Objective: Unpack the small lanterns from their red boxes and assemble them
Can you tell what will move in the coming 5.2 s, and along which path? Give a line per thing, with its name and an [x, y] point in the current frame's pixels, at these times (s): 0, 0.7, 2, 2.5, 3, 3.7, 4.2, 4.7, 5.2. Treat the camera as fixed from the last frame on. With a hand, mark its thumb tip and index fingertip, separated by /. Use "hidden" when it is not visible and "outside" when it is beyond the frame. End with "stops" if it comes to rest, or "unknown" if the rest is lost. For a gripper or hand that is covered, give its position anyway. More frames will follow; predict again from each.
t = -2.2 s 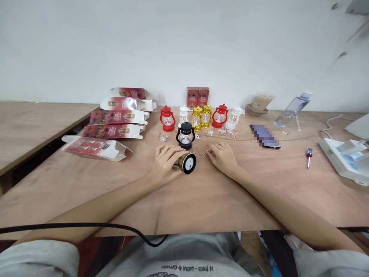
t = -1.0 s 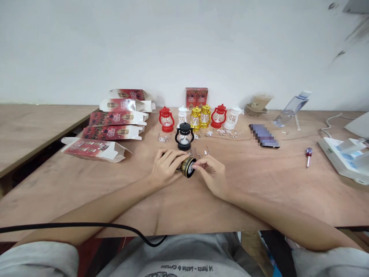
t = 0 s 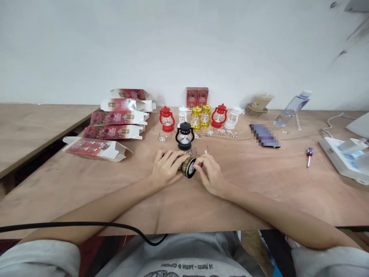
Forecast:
bronze mini lantern: [184, 165] [184, 166] [183, 163] [184, 164] [184, 165] [184, 164] [183, 161] [182, 159] [186, 151]
small white battery cover: [191, 168] [192, 168] [203, 151] stops
left hand: [188, 166]/[188, 157] [187, 165]/[188, 157] [189, 165]/[188, 155] [190, 166]/[190, 156] [189, 165]/[190, 156] [189, 165]/[189, 156] [186, 161]/[187, 153] [186, 160]/[186, 153] [189, 153]/[198, 153]
right hand: [196, 165]/[195, 168] [197, 166]/[195, 169] [192, 168]/[193, 168] [192, 168]/[193, 172] [191, 168]/[194, 171] [193, 167]/[193, 170] [200, 159]/[200, 160] [206, 149]/[208, 153] [201, 154]/[192, 160]

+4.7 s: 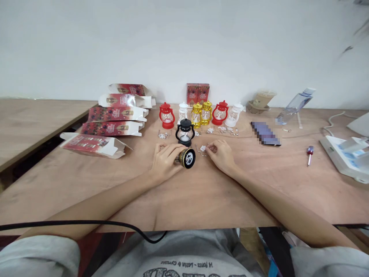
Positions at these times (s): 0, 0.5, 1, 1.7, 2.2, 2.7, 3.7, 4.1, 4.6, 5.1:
bronze mini lantern: [182, 156] [186, 148] [202, 109] [203, 131] [201, 134] [200, 135] [201, 132] stops
red lantern box: [193, 93] [193, 93] [193, 93] [193, 93] [193, 93] [193, 93] [193, 93] [193, 93] [190, 92] [196, 60]
left hand: [186, 158]/[186, 150] [189, 150]/[198, 150] [212, 106]/[213, 108] [203, 133]/[208, 131] [197, 139]/[206, 134] [204, 140]/[206, 136] [209, 196]/[219, 178] [208, 188]/[215, 168] [207, 190]/[213, 168] [202, 175]/[207, 163]
right hand: [206, 147]/[208, 150] [201, 152]/[192, 157] [211, 145]/[208, 144] [213, 147]/[208, 150] [208, 156]/[204, 160] unknown

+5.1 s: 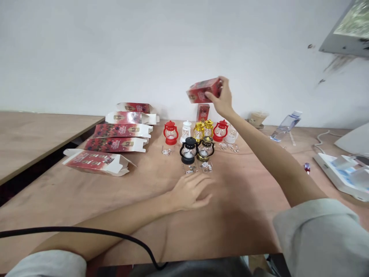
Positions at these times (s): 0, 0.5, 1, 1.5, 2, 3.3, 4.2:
red lantern box: [205, 91] [205, 186] [197, 175] [196, 175] [198, 176] [172, 119] [168, 113]
left hand: [210, 194]/[214, 182] [197, 190]/[188, 176] [185, 171]/[183, 166] [183, 168]/[183, 168] [187, 173]/[184, 167] [190, 142]/[158, 98] [197, 131]/[193, 109]
right hand: [206, 98]/[213, 81] [228, 185]/[222, 170] [234, 165]/[225, 157] [229, 179]/[224, 185] [219, 178]/[217, 181] [233, 139]/[234, 141] [196, 141]/[210, 127]

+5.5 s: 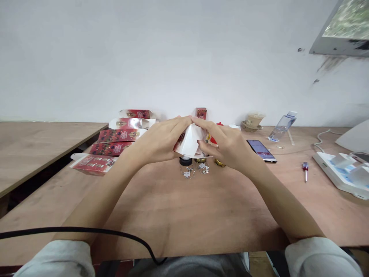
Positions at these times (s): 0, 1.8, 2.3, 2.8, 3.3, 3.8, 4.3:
bronze mini lantern: [220, 160] [220, 160] [223, 154] [223, 153] [213, 172] [198, 181] [192, 178]
red lantern box: [187, 140] [133, 109] [124, 134] [117, 153] stops
left hand: [189, 144]/[197, 128] [132, 111]/[132, 103] unknown
right hand: [203, 139]/[191, 122] [205, 134]/[203, 123] [217, 153]/[218, 148] [223, 152]/[226, 149] [218, 157]/[215, 163] [211, 171]/[207, 174] [209, 178]/[208, 182]

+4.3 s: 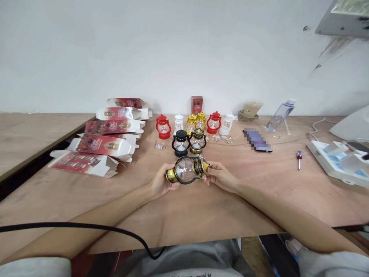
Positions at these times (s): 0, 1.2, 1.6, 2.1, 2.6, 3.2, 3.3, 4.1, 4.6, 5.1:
bronze mini lantern: [187, 170] [190, 170] [191, 171] [191, 174] [193, 172] [178, 169] [180, 173] [183, 181] [180, 173] [181, 175]
thin wire lantern handle: [208, 171] [212, 167] [213, 172] [218, 165] [225, 148] [212, 154] [211, 154] [213, 160] stops
left hand: [176, 166]/[182, 170] [185, 170]/[177, 171] [183, 170]/[176, 171] [185, 177]/[178, 174] [186, 178]/[184, 169] [185, 182]/[183, 171] [186, 184]/[186, 172] [192, 185]/[197, 173] [189, 180]/[188, 164] [189, 178]/[191, 166]
right hand: [204, 170]/[203, 173] [209, 171]/[216, 180] [207, 180]/[214, 188] [215, 160]/[221, 173] [220, 146]/[221, 151] [212, 159]/[211, 158] [211, 160]/[211, 158] [196, 181]/[197, 184] [217, 156]/[216, 159] [197, 180]/[195, 181]

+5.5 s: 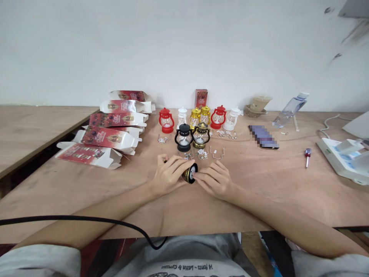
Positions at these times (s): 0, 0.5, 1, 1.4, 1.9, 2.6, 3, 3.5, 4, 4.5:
bronze mini lantern: [184, 171] [186, 174] [187, 177] [186, 175] [186, 176] [186, 173] [186, 176] stops
left hand: [193, 175]/[194, 162] [195, 180]/[197, 167] [194, 179]/[199, 170] [195, 180]/[196, 168] [196, 181]/[194, 167] [194, 179]/[193, 164] [195, 179]/[194, 166] [195, 182]/[194, 167] [195, 183]/[194, 168] [194, 180]/[195, 167]
right hand: [197, 177]/[194, 177] [197, 180]/[202, 189] [198, 184]/[198, 188] [198, 183]/[195, 184] [199, 183]/[195, 181] [197, 182]/[192, 178] [196, 180]/[197, 173] [194, 184]/[195, 173] stops

